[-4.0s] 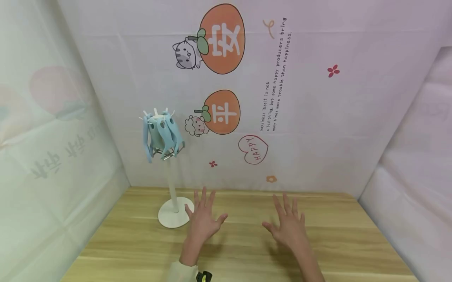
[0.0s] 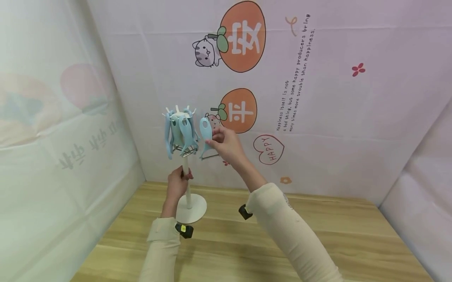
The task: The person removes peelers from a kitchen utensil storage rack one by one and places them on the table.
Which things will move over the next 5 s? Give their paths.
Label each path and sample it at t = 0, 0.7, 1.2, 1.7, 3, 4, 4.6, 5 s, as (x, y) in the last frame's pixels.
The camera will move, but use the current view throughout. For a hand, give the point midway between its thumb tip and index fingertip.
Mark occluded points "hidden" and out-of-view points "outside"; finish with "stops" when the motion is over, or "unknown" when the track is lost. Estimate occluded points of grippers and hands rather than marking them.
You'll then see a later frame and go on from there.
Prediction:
light teal peeler: (207, 137) (214, 162) (214, 185) (211, 203) (205, 237) (205, 243) stops
right hand: (212, 139) (218, 163) (219, 185) (215, 203) (210, 235) (212, 241) (210, 242) (213, 237)

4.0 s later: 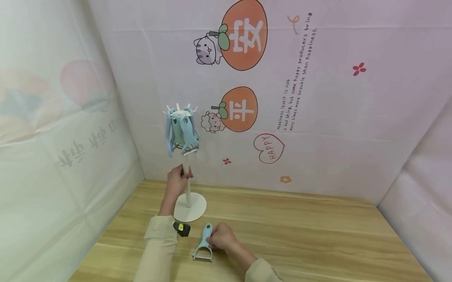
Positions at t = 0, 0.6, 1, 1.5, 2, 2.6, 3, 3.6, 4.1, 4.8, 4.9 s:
light teal peeler: (188, 134) (188, 134) (188, 134) (188, 134) (188, 134) (188, 134) (188, 135) (189, 136) (193, 131) (198, 147) (199, 150)
right hand: (212, 240) (210, 241) (213, 236) (213, 203) (205, 170) (200, 139) (196, 135) (194, 140) (196, 136) (202, 150) (203, 153)

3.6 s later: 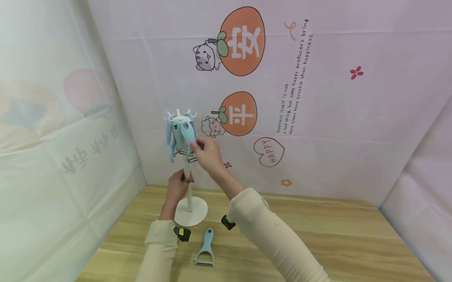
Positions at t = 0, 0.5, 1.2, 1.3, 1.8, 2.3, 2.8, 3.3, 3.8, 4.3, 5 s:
light teal peeler: (190, 140) (193, 135) (199, 151) (199, 154) (206, 168) (210, 184) (215, 201) (221, 220) (225, 236) (226, 246) (225, 248)
right hand: (194, 144) (197, 140) (202, 154) (203, 157) (209, 172) (214, 187) (220, 203) (225, 220) (229, 235) (230, 244) (232, 243)

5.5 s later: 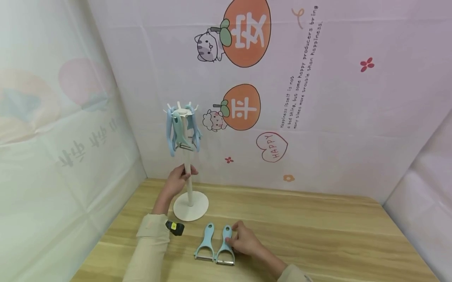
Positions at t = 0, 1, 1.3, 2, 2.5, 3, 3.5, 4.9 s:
pale green peeler: (179, 132) (184, 133) (185, 132) (189, 129) (190, 128) (190, 128) (190, 128) (196, 127)
periwinkle blue peeler: (169, 134) (172, 136) (174, 135) (180, 136) stops
right hand: (233, 235) (236, 235) (236, 235) (239, 227) (231, 191) (216, 161) (203, 133) (199, 128)

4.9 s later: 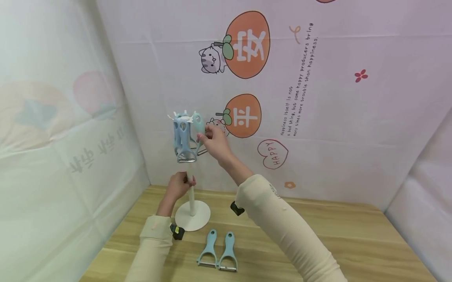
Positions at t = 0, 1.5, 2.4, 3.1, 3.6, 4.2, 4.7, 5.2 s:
pale green peeler: (200, 134) (223, 178) (238, 207) (245, 232) (250, 244) (249, 250) stops
right hand: (203, 134) (226, 180) (243, 209) (251, 232) (256, 241) (256, 248) (257, 244) (258, 241)

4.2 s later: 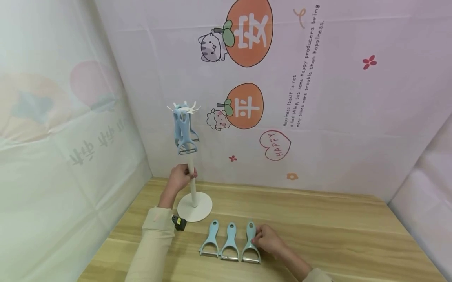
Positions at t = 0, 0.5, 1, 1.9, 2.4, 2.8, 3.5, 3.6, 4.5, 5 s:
right hand: (258, 240) (258, 236) (260, 234) (260, 234) (259, 234) (259, 233) (239, 192) (234, 183) (203, 141) (192, 136)

